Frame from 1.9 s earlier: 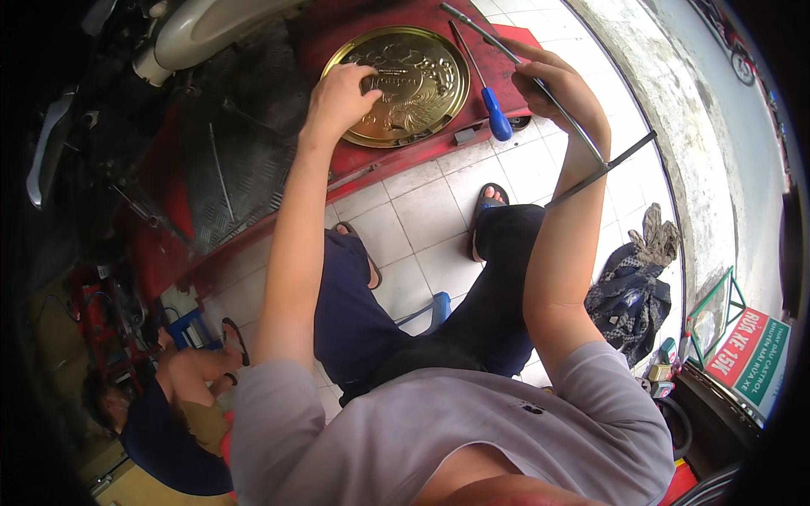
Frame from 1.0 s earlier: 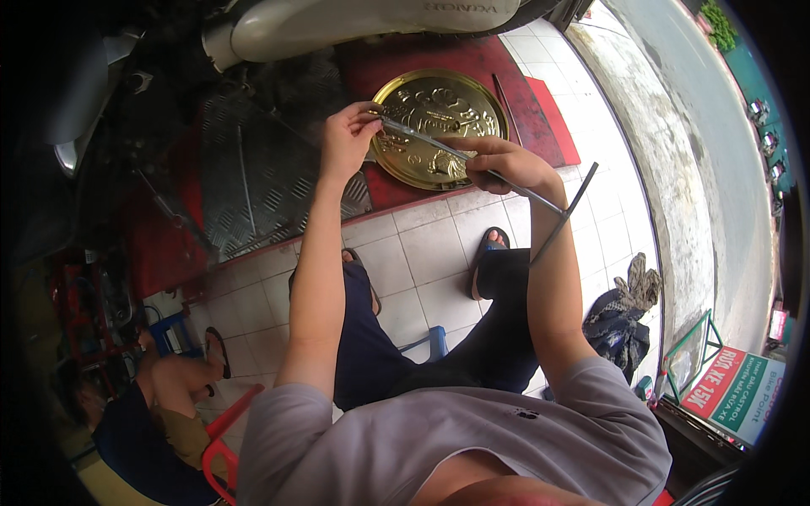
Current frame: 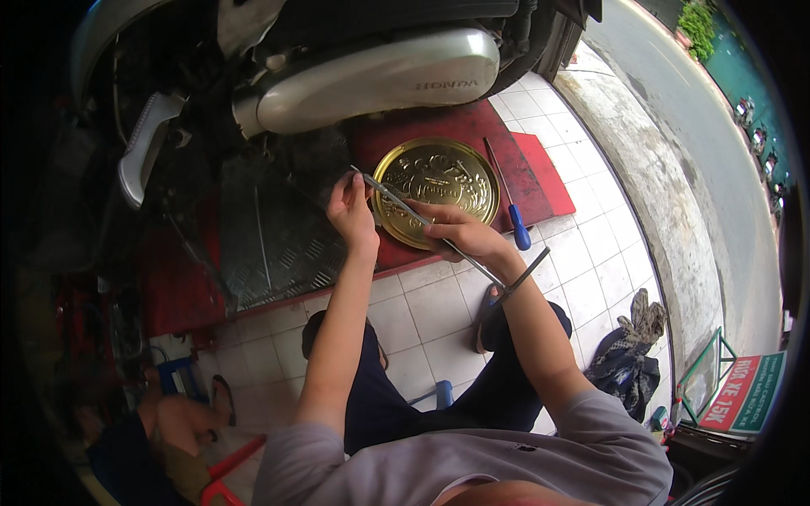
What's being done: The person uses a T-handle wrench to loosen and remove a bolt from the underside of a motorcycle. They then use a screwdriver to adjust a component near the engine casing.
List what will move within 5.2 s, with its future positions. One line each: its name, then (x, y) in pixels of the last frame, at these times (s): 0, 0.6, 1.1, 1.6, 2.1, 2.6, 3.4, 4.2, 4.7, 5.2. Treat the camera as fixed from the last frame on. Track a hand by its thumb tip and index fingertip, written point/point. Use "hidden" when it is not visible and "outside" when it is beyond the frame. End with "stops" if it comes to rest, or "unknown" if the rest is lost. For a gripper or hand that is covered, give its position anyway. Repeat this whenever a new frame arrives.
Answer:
smaller T-handle wrench with dark crossbar: (445, 240) (475, 225) (506, 138) (499, 134) (488, 130) (476, 122) (457, 123) (465, 124) (454, 128) (453, 120)
small metal bolt: (356, 170) (384, 103) (390, 34) hidden hidden hidden hidden hidden hidden hidden
left hand: (357, 176)/(356, 172) (415, 147)/(392, 111) (425, 54)/(410, 37) (423, 146)/(451, 150) (444, 237)/(464, 226) (459, 132)/(489, 129) (446, 102)/(462, 101) (449, 80)/(463, 85) (439, 73)/(456, 77) (436, 78)/(455, 83)
right hand: (426, 230)/(406, 199) (459, 218)/(443, 169) (459, 110)/(447, 79) (441, 76)/(442, 79) (434, 71)/(447, 89) (469, 74)/(446, 73) (548, 277)/(556, 197) (518, 290)/(525, 214) (476, 322)/(472, 233) (500, 283)/(516, 198)

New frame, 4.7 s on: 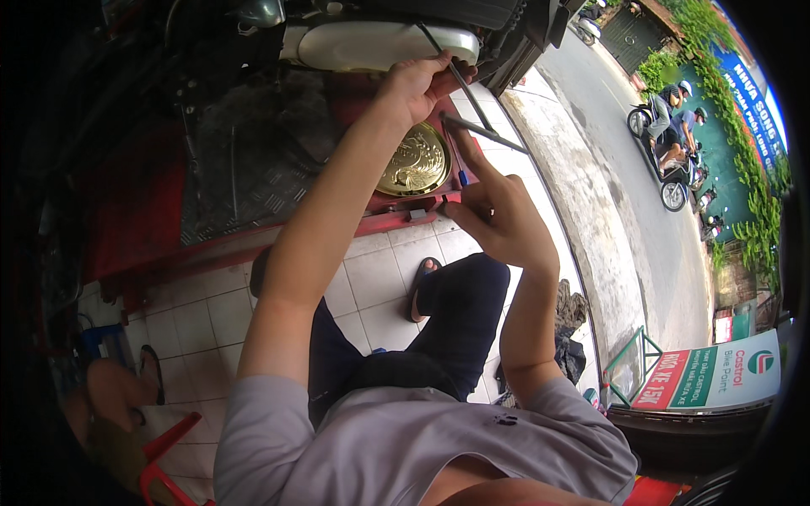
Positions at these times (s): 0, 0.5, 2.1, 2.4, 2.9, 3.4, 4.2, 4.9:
smaller T-handle wrench with dark crossbar: (459, 80) (454, 78) (451, 77) (442, 78) (469, 67) (467, 79) (460, 79) (465, 88)
right hand: (465, 203)/(467, 137) (480, 179)/(491, 129) (483, 171)/(499, 129) (456, 159)/(471, 151) (517, 113)/(503, 105) (496, 179)/(490, 155) (512, 121)/(526, 92) (545, 81)/(518, 68)

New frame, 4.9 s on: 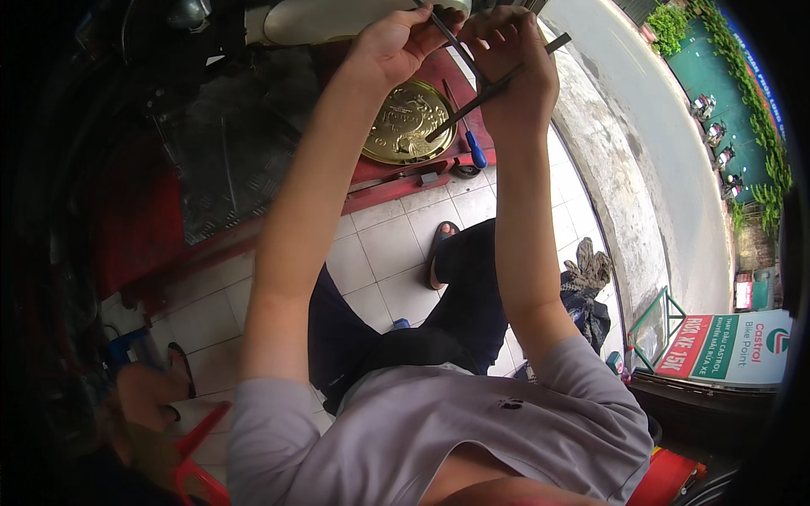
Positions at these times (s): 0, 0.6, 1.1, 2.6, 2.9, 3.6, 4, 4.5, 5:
smaller T-handle wrench with dark crossbar: (453, 42) (452, 105) (492, 115) (471, 115) stops
long silver T-handle wrench: (227, 167) (227, 167) (227, 167) (227, 167) (227, 167) (227, 167) (227, 167) (223, 163) (247, 151)
left hand: (424, 5)/(433, 4) (444, 91)/(451, 92) (410, 103)/(413, 97) (367, 136)/(373, 135) (360, 138)/(366, 136) (367, 139)/(372, 140) (398, 165)/(386, 152) (378, 174)/(375, 173) (385, 177)/(378, 160)
right hand: (547, 26)/(512, 13) (509, 136)/(471, 113) (517, 139)/(502, 130) (665, 76)/(597, 22) (632, 140)/(618, 114) (628, 46)/(599, 33) (281, 177)/(280, 175) (247, 215)/(248, 215) (258, 160)/(253, 142)

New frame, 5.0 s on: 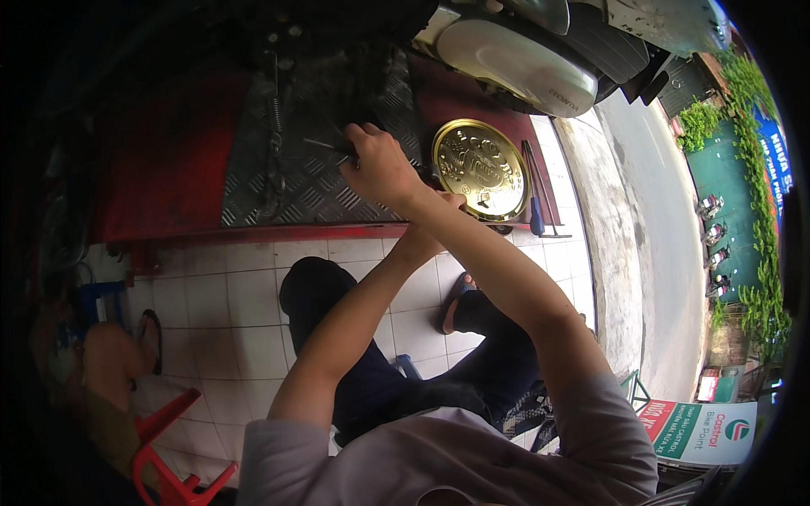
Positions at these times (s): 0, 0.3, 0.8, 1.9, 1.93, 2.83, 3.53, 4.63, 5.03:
long silver T-handle wrench: (332, 147) (415, 135) (543, 206) (525, 231) (525, 233) (484, 233) (540, 188) (548, 142) (513, 130)
long metal bolt: hidden hidden (438, 143) (435, 154) (435, 153) (476, 120) (525, 31) (520, 22) hidden
left hand: (466, 226)/(463, 208) (478, 243)/(480, 234) (445, 152)/(451, 148) (443, 162)/(448, 158) (439, 160)/(445, 157) (469, 150)/(464, 128) (527, 88)/(513, 47) (509, 52)/(497, 19) (511, 39)/(494, 2)
right hand: (349, 164)/(350, 141) (470, 124)/(464, 140) (611, 266)/(603, 283) (593, 286)/(582, 297) (589, 289)/(579, 301) (485, 352)/(480, 343) (550, 320)/(540, 312) (581, 289)/(575, 261) (534, 265)/(541, 242)

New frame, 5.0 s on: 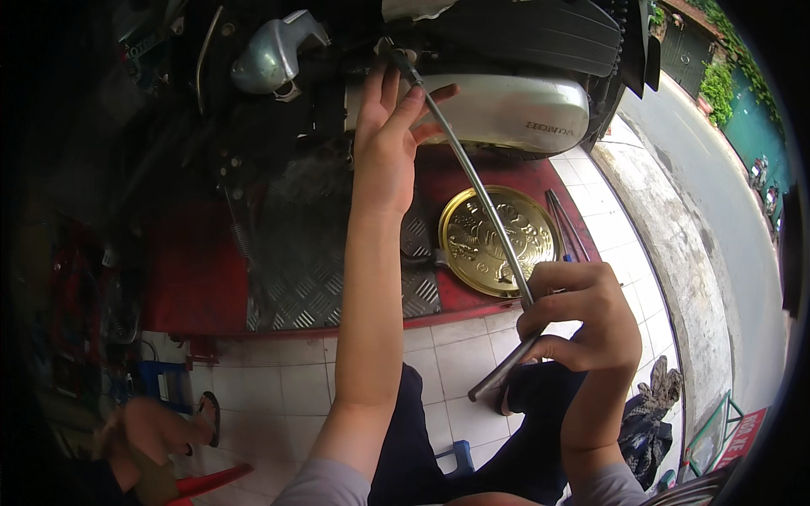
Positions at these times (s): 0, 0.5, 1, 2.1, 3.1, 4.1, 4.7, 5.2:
long silver T-handle wrench: (481, 192) (494, 189) (492, 191) (639, 231) (590, 239) (585, 233) stops
left hand: (423, 87)/(405, 51) (424, 69)/(418, 43) (415, 68)/(412, 45) (370, 38)/(361, 31) (418, 28)/(408, 32) (375, 46)/(377, 43) (374, 55)/(371, 48) (364, 50)/(355, 42)
right hand: (522, 362)/(530, 330) (511, 356)/(520, 323) (510, 357)/(519, 323) (669, 241)/(658, 257) (616, 269)/(611, 275) (580, 213)/(577, 210) (561, 84)/(523, 66) (560, 80)/(541, 80)

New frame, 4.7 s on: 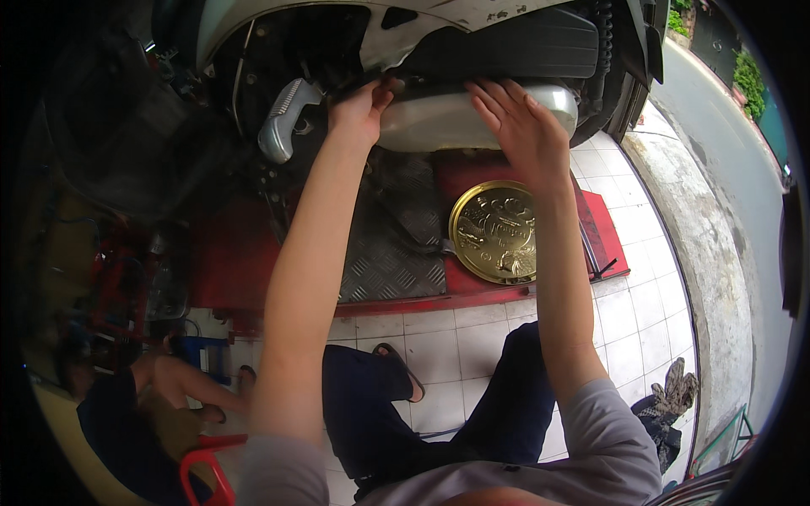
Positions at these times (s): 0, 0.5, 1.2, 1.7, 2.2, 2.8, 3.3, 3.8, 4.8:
left hand: (377, 79)/(375, 72) (366, 78)/(359, 69) (371, 69)/(359, 66) (380, 69)/(372, 73) (372, 68)/(368, 73) (374, 66)/(370, 74) (365, 66)/(358, 70) (370, 68)/(366, 75) (376, 60)/(370, 75)
right hand: (528, 97)/(496, 82) (527, 93)/(510, 95) (527, 101)/(501, 88) (525, 100)/(497, 86) (527, 95)/(514, 92) (530, 95)/(517, 95) (526, 93)/(497, 80) (527, 96)/(496, 79) (531, 93)/(486, 64)

